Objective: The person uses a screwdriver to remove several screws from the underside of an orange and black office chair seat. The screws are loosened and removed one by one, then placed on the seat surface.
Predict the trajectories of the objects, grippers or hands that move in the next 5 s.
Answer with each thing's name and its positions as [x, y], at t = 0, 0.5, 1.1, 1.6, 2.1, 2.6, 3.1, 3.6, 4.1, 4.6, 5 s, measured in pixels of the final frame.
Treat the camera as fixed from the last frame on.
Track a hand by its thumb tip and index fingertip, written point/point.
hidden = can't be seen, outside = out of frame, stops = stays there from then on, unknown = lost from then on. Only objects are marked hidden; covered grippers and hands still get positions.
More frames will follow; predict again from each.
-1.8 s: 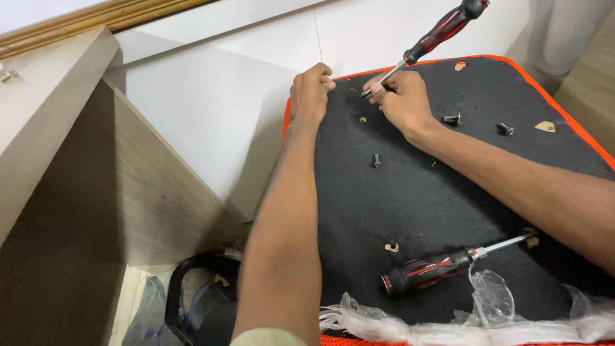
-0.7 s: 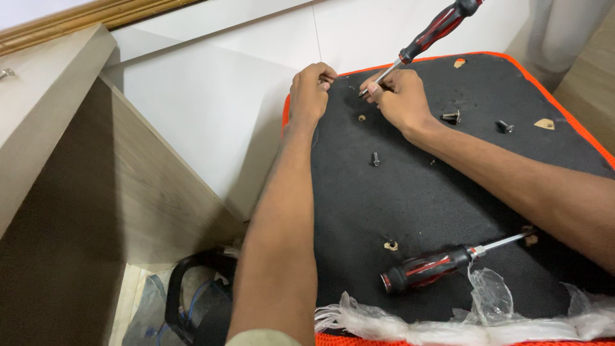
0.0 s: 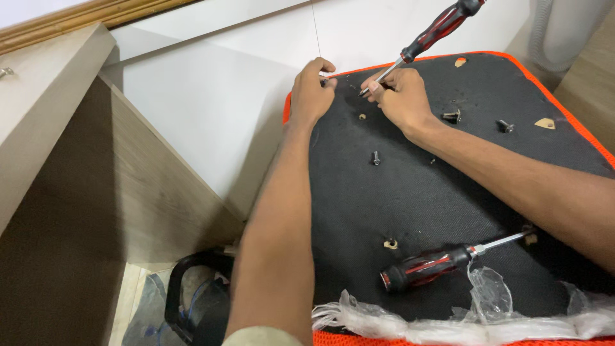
left hand: [334, 81]/[331, 72] [339, 85]/[327, 77] [330, 84]/[319, 82] [316, 90]/[327, 78] [318, 93]/[324, 81] [322, 85]/[312, 83] [323, 83]/[318, 85] [319, 86]/[326, 80] [329, 84]/[313, 74] [325, 84]/[318, 84] [321, 85]/[320, 77]

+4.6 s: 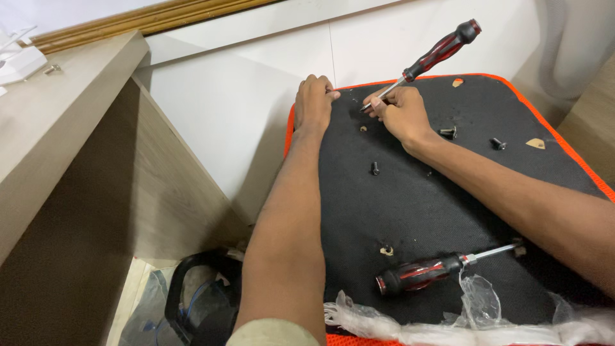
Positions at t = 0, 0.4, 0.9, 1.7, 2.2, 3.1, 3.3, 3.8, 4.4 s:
red and black screwdriver: [427, 63] [426, 61] [425, 61] [360, 32] [344, 36] [316, 32] [321, 31] [329, 30] [325, 33]
left hand: [335, 95]/[329, 95] [332, 97]/[331, 89] [330, 96]/[325, 79] [317, 94]/[322, 85] [317, 89]/[322, 90] [323, 60]/[321, 60] [328, 60]/[323, 60] [328, 57]/[328, 55] [326, 59]/[321, 61]
right hand: [373, 99]/[368, 103] [373, 99]/[367, 104] [370, 99]/[366, 103] [331, 76]/[332, 80] [330, 80]/[332, 83] [328, 81]/[328, 82] [328, 76]/[329, 76] [336, 70]/[331, 74] [323, 76]/[327, 75]

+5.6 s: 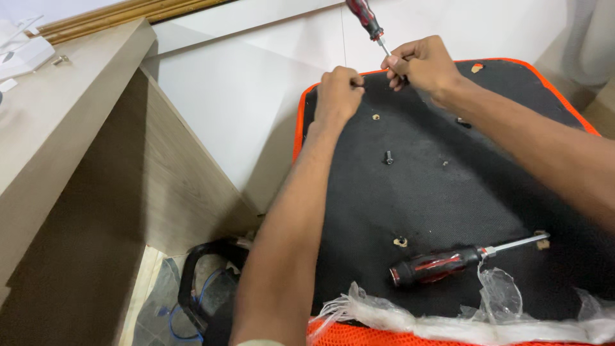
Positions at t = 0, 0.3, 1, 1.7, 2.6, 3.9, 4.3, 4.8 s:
red and black screwdriver: [372, 27] [387, 36] [403, 38] [405, 51] [324, 67] [314, 73] [315, 82] [314, 92]
left hand: [361, 88]/[361, 83] [423, 104]/[416, 96] [408, 109]/[402, 104] [401, 114]/[410, 104] [325, 91]/[337, 86] [326, 95]/[331, 86] [324, 102]/[329, 92] [321, 107]/[326, 96]
right hand: [388, 57]/[384, 66] [419, 63]/[412, 71] [425, 72]/[418, 81] [426, 85]/[415, 93] [343, 106]/[339, 109] [329, 119]/[326, 124] [327, 124]/[320, 122] [324, 129]/[318, 127]

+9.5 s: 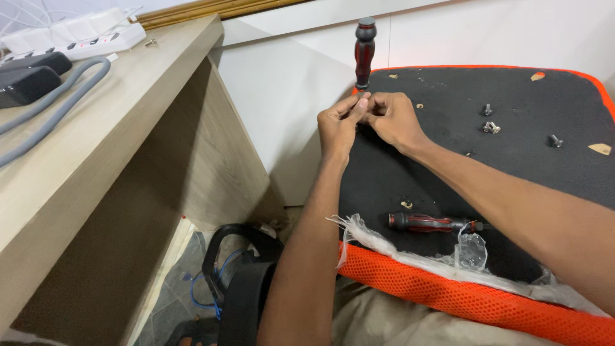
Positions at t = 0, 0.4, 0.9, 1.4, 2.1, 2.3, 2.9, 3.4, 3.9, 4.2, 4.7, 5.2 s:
red and black screwdriver: [363, 70] [364, 70] [360, 72] [352, 70] [357, 70] [350, 71] [353, 70] [353, 67] [366, 68] [372, 67] [386, 64] [361, 65]
right hand: [361, 112]/[363, 115] [362, 112]/[357, 111] [363, 112]/[359, 111] [358, 113]/[357, 110] [361, 113]/[358, 113] [356, 112]/[360, 113] [356, 110]/[355, 113] [352, 110]/[353, 108] [357, 111]/[358, 116] [364, 110]/[362, 111] [369, 107]/[366, 108] [363, 108]/[358, 109]

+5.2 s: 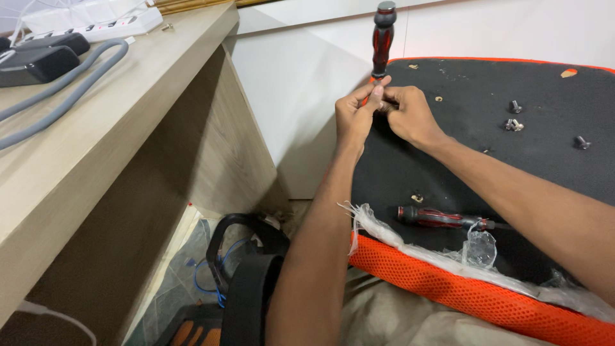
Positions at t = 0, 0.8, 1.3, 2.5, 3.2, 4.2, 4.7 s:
left hand: [381, 88]/[385, 79] [382, 89]/[379, 86] [379, 90]/[383, 82] [378, 91]/[383, 84] [384, 89]/[382, 89] [386, 93]/[379, 90] [383, 89]/[388, 82]

